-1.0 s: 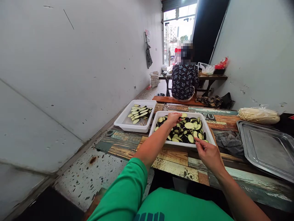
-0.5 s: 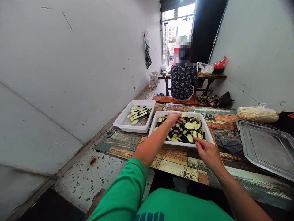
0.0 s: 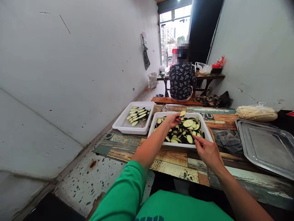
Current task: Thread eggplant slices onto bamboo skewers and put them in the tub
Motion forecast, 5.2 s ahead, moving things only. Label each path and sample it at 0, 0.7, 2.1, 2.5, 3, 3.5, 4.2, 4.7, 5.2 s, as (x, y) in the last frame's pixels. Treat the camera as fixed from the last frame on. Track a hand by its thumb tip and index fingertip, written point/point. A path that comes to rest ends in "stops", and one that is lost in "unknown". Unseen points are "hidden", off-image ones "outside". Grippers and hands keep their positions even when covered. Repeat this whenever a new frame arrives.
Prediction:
bamboo skewer: (189, 127) (193, 122) (190, 122) (195, 120) (193, 121) (192, 121) (191, 122) hidden hidden
wide oval eggplant slice: (188, 123) (191, 118) (191, 123) (198, 121) (196, 122) (194, 123) (194, 124) hidden hidden
small oval eggplant slice: (182, 114) (187, 114) (188, 118) (196, 115) (193, 115) (190, 117) (190, 119) hidden hidden
long eggplant slice: hidden hidden hidden hidden hidden hidden (175, 129) (174, 122) hidden
left hand: (181, 113)/(181, 114) (184, 111)/(182, 116) (189, 116)/(191, 119) (175, 122)/(173, 123) (171, 143)/(170, 127) (170, 138)/(174, 135) (178, 131)/(177, 125) (177, 119)/(178, 120) (177, 130)/(179, 121)
right hand: (195, 140)/(192, 137) (200, 134)/(196, 130) (192, 131)/(188, 129) (198, 129)/(194, 127) (196, 129)/(191, 128) (194, 130)/(189, 129) (193, 129)/(191, 129) unknown

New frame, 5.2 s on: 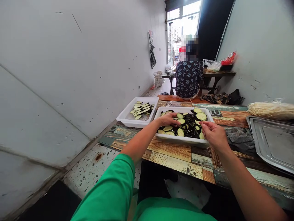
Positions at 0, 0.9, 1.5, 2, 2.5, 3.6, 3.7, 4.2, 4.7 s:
bamboo skewer: hidden (200, 114) (195, 115) (190, 118) stops
wide oval eggplant slice: hidden (203, 116) (198, 117) (194, 119) stops
small oval eggplant slice: hidden (199, 109) (193, 111) (188, 113) (186, 115) stops
oval eggplant slice: hidden (185, 119) (180, 109) (177, 107) (174, 103) (175, 104) (176, 104) (179, 106) (180, 107)
left hand: (182, 124)/(184, 116) (186, 120)/(187, 117) (179, 109)/(176, 105) (175, 107)/(174, 106) (172, 103)/(170, 104) (173, 103)/(170, 104) (173, 103)/(171, 105) (176, 105)/(173, 106) (179, 107)/(176, 108)

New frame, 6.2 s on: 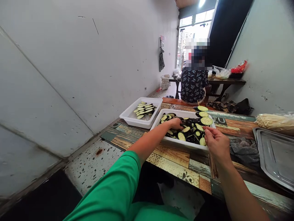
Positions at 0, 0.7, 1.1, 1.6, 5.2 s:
bamboo skewer: hidden (200, 119) (195, 120) (190, 123) hidden
wide oval eggplant slice: hidden (203, 121) (199, 123) (193, 125) hidden
small oval eggplant slice: hidden (199, 115) (194, 117) (188, 120) hidden
oval eggplant slice: hidden (198, 109) (192, 111) (184, 116) hidden
small eggplant slice: hidden (183, 120) (180, 112) (177, 108) hidden
left hand: (182, 129)/(181, 128) (183, 122)/(182, 118) (180, 111)/(181, 112) (175, 108)/(175, 109) (189, 123)/(189, 122)

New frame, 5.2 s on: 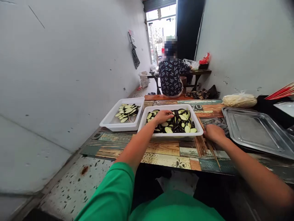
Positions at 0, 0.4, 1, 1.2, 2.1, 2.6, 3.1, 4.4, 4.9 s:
bamboo skewer: (205, 136) (203, 128) (199, 112) (193, 108) (188, 113) (182, 118) (182, 117) (182, 109) (191, 103)
long dark-tipped eggplant slice: hidden hidden (176, 125) (178, 118) (170, 107) (172, 107) (173, 106) (179, 107) (194, 110)
left hand: (174, 116)/(173, 114) (171, 112)/(173, 111) (178, 132)/(177, 131) (177, 122)/(174, 123) (171, 108)/(171, 105) (170, 106)/(172, 105) (171, 107)/(174, 107) (177, 104)/(180, 103) (175, 109)/(174, 111)

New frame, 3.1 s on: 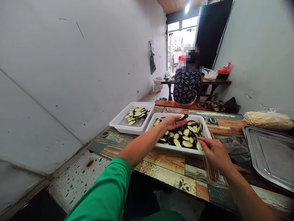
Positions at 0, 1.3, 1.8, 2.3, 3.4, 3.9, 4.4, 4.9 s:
bamboo skewer: (192, 130) (192, 122) (204, 117) (201, 118) (200, 118) (200, 118) (200, 117) (194, 130)
long dark-tipped eggplant slice: (183, 117) (189, 118) (207, 124) (203, 126) (203, 126) (203, 126) (203, 126) (195, 133)
purple-edged eggplant slice: hidden hidden hidden hidden hidden hidden (180, 131) (177, 114)
left hand: (181, 117)/(185, 117) (188, 115)/(191, 115) (185, 120)/(184, 122) (178, 140)/(181, 139) (169, 134)/(170, 132) (182, 117)/(184, 118) (183, 133)/(183, 131) (178, 113)/(177, 113)
right hand: (200, 141)/(196, 139) (203, 137)/(197, 133) (209, 133)/(203, 132) (207, 134)/(201, 132) (207, 134)/(201, 132) (207, 134)/(201, 132) (207, 133)/(201, 133) (202, 139)/(196, 139)

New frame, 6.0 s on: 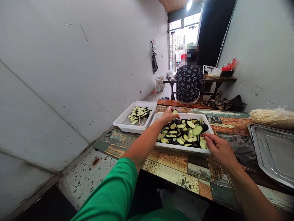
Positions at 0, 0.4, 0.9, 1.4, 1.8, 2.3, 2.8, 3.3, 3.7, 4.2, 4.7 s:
bamboo skewer: (195, 125) (198, 122) (193, 128) (193, 128) (193, 128) (193, 127) (193, 128) (194, 127) (195, 127) (206, 116) (205, 117)
long dark-tipped eggplant slice: (199, 130) (201, 129) (197, 132) (197, 133) (197, 133) (198, 133) (199, 132) (199, 132) (199, 132) (208, 125) (208, 126)
purple-edged eggplant slice: (175, 114) (175, 110) (176, 109) (177, 109) (178, 109) (179, 110) (180, 110) (182, 111) (185, 113) (204, 118) (204, 118)
left hand: (179, 115)/(178, 111) (177, 109)/(175, 109) (177, 107)/(176, 107) (178, 107)/(177, 107) (179, 108)/(177, 107) (181, 108)/(179, 108) (182, 108)/(181, 108) (184, 109)/(182, 109) (188, 112)/(187, 111) (190, 116)/(189, 117) (188, 127)/(190, 124)
right hand: (205, 137)/(200, 137) (205, 138)/(201, 139) (203, 139)/(199, 139) (204, 139)/(198, 140) (204, 139)/(198, 140) (204, 139)/(199, 141) (204, 138)/(199, 139) (204, 138)/(199, 139) (204, 138)/(199, 140) (211, 133)/(205, 133) (210, 133)/(205, 133)

